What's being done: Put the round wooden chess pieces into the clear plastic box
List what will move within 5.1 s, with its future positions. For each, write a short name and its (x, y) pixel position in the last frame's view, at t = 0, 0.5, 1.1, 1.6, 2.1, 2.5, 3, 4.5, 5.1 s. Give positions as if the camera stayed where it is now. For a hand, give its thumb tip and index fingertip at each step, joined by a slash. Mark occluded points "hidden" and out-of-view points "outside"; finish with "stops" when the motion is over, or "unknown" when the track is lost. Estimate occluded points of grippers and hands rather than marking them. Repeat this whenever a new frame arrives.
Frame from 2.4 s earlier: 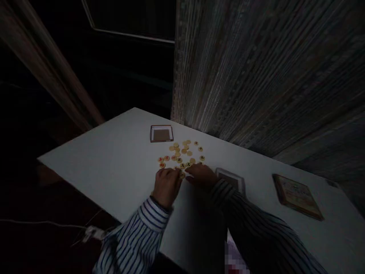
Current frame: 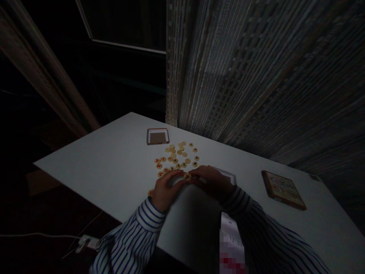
round wooden chess piece: (188, 177) (193, 178) (199, 181) (205, 182) (210, 181) (215, 182) (221, 182) (242, 186) (239, 189)
left hand: (185, 180)/(183, 173) (190, 181)/(190, 175) (196, 183)/(198, 176) (202, 183)/(202, 178) (208, 180)/(209, 175) (214, 180)/(213, 174) (219, 179)/(219, 179) (210, 179)/(211, 176) (210, 181)/(212, 178)
right hand: (190, 181)/(187, 177) (195, 183)/(192, 178) (202, 187)/(199, 179) (206, 188)/(205, 182) (212, 189)/(212, 182) (217, 188)/(216, 181) (226, 188)/(222, 181) (233, 182)/(230, 180) (231, 188)/(229, 186)

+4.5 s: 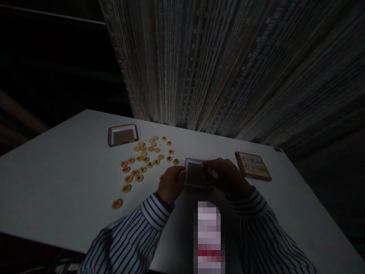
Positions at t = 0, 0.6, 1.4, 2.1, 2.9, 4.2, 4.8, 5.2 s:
right hand: (205, 171)/(203, 169) (205, 177)/(203, 175) (201, 181)/(203, 183) (202, 182)/(203, 185) (202, 183)/(202, 186) stops

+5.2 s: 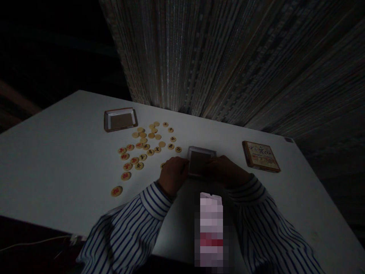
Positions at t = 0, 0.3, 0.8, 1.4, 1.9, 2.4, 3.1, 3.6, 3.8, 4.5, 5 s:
left hand: (186, 165)/(188, 163) (186, 165)/(188, 163) (186, 164)/(188, 161) (179, 155)/(179, 156) (177, 155)/(176, 154) (174, 155)/(176, 154) (133, 158)/(134, 158) (100, 167)/(101, 165) (98, 170)/(100, 168) (123, 174)/(126, 166) (127, 173)/(134, 162)
right hand: (207, 172)/(206, 178) (207, 172)/(205, 177) (207, 170)/(208, 173) (216, 154)/(214, 158) (215, 154)/(214, 155) (217, 153)/(215, 154) (213, 156)/(210, 158) (201, 159)/(202, 162) (194, 160)/(196, 163) (159, 168)/(163, 167) (144, 171)/(148, 164)

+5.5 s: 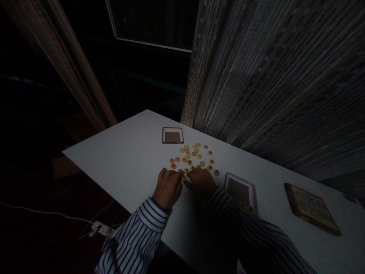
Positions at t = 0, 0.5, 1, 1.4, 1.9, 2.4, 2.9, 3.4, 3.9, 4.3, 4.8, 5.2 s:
round wooden chess piece: (184, 177) (184, 178) (185, 177) (186, 175) (189, 178) (197, 183) (207, 187) (212, 191) (215, 191) (220, 196) (225, 195) (228, 194)
left hand: (179, 181)/(185, 173) (179, 181)/(185, 174) (178, 179)/(184, 173) (179, 176)/(184, 171) (184, 176)/(186, 171) (194, 180)/(192, 175) (206, 187)/(202, 181) (211, 191)/(210, 186) (220, 197)/(215, 189) (221, 193)/(219, 192) (229, 196)/(228, 189) (229, 194)/(226, 187)
right hand: (185, 181)/(189, 177) (185, 180)/(188, 177) (186, 179)/(189, 177) (187, 179)/(190, 176) (191, 183)/(193, 179) (199, 188)/(201, 185) (209, 193)/(211, 190) (214, 199)/(214, 192) (219, 203)/(217, 194) (223, 204)/(222, 197) (230, 204)/(227, 196) (236, 201)/(230, 196)

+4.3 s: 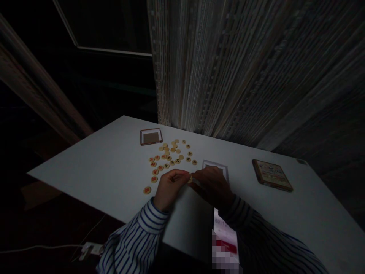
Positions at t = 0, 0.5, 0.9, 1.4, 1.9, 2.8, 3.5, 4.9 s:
round wooden chess piece: (190, 180) (196, 177) (199, 176) (203, 174) (208, 168) (206, 166) (208, 167) (224, 174)
left hand: (190, 176)/(189, 176) (197, 177)/(197, 172) (198, 176)/(197, 172) (202, 173)/(201, 169) (206, 166)/(207, 163) (205, 165)/(205, 163) (208, 167)/(207, 166) (201, 168)/(201, 167)
right hand: (191, 185)/(192, 180) (198, 184)/(197, 178) (203, 179)/(198, 177) (207, 174)/(203, 175) (211, 170)/(208, 167) (206, 169)/(205, 167) (209, 171)/(210, 170) (214, 170)/(213, 170)

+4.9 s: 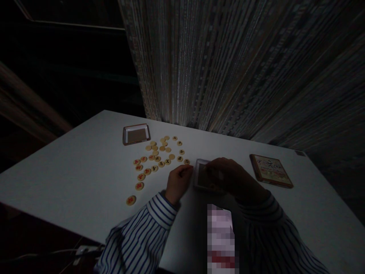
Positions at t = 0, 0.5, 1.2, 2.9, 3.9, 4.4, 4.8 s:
left hand: (193, 170)/(193, 169) (194, 172)/(195, 170) (196, 180)/(201, 174) (192, 178)/(196, 172) stops

